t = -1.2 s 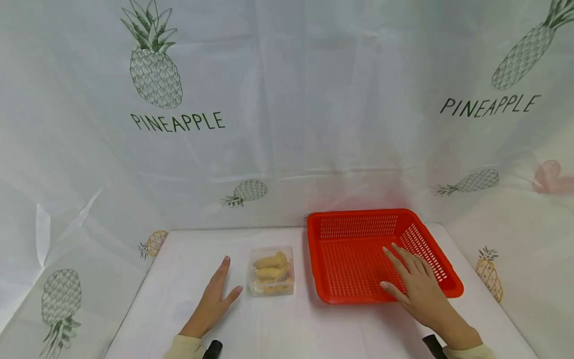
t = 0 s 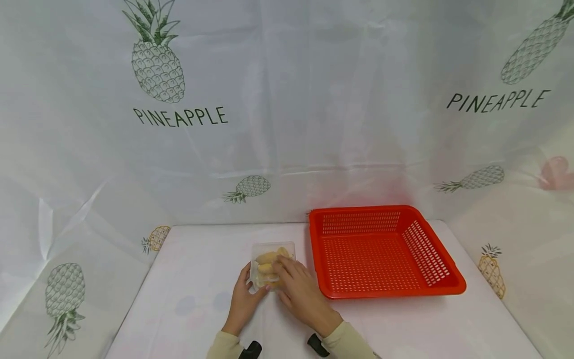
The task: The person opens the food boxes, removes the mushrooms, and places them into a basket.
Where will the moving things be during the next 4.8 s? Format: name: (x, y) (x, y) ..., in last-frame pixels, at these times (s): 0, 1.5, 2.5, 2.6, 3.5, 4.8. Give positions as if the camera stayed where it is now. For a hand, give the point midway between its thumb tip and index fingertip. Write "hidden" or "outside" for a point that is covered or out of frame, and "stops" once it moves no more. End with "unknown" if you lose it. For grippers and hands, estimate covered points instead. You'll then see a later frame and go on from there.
right hand: (274, 282) (270, 277) (269, 273) (269, 273) (277, 234) (286, 259)

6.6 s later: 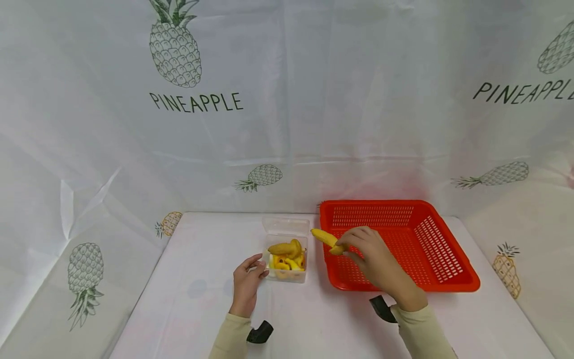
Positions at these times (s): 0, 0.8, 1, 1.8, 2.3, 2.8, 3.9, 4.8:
large yellow thick-stemmed mushroom: (327, 239) (355, 231) (357, 231) (383, 270) stops
right hand: (343, 258) (369, 246) (370, 245) (365, 244) (324, 253) (298, 255) (296, 253) (302, 259)

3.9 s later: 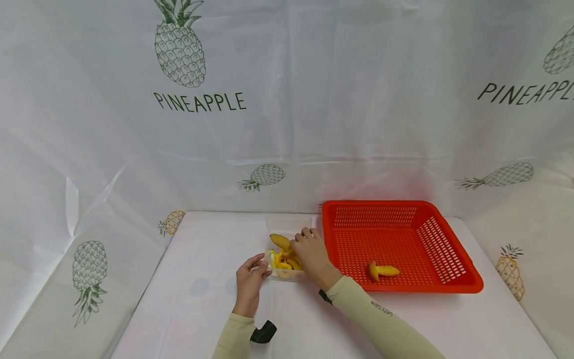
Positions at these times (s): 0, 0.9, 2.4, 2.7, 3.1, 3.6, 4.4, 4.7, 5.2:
large ochre thick-stemmed mushroom: (284, 243) (288, 245) (350, 248) (356, 269) stops
right hand: (298, 252) (304, 259) (367, 266) (361, 265) (334, 268) (304, 266) (301, 263) (300, 271) (299, 268)

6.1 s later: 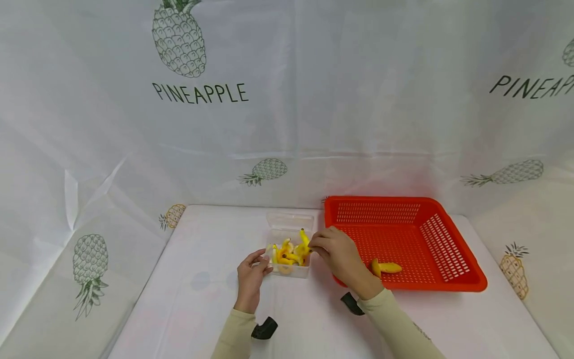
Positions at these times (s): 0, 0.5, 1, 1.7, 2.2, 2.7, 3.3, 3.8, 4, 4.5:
small yellow mushroom with orange cap: (304, 242) (341, 240) (346, 264) stops
small yellow mushroom with orange cap: (283, 255) (283, 255) (283, 255) (283, 255) (283, 255) (283, 255) (282, 254) (284, 248) (285, 244) (296, 240)
right hand: (312, 253) (349, 251) (354, 254) (314, 257) (291, 258) (282, 259) (280, 259) (282, 259) (284, 256) (302, 253)

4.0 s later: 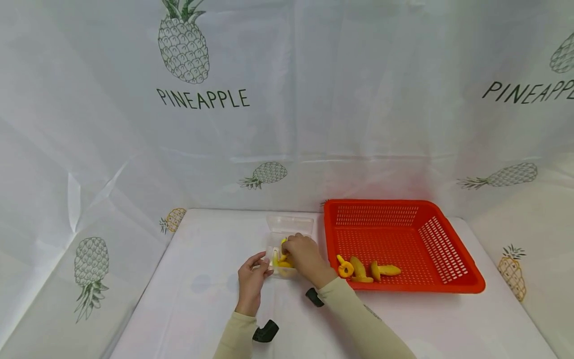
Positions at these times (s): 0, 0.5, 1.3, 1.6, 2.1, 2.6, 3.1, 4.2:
small yellow mushroom with orange cap: (285, 246) (296, 242) (341, 245) (347, 253) (350, 274) stops
right hand: (284, 259) (302, 255) (349, 259) (354, 261) (344, 262) (306, 258) (287, 254) (288, 250)

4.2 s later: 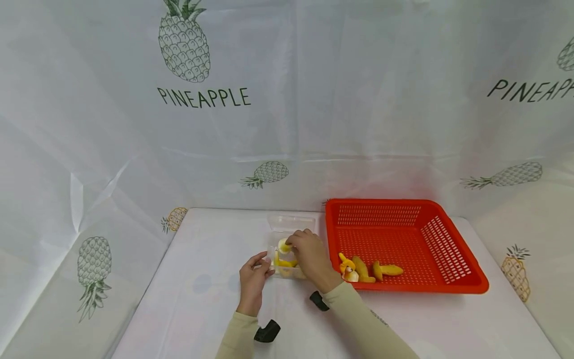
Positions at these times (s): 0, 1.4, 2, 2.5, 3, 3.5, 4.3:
small yellow mushroom with orange cap: (285, 245) (357, 252) (367, 253) (365, 250) stops
right hand: (289, 250) (367, 258) (374, 258) (338, 254) (307, 254) stops

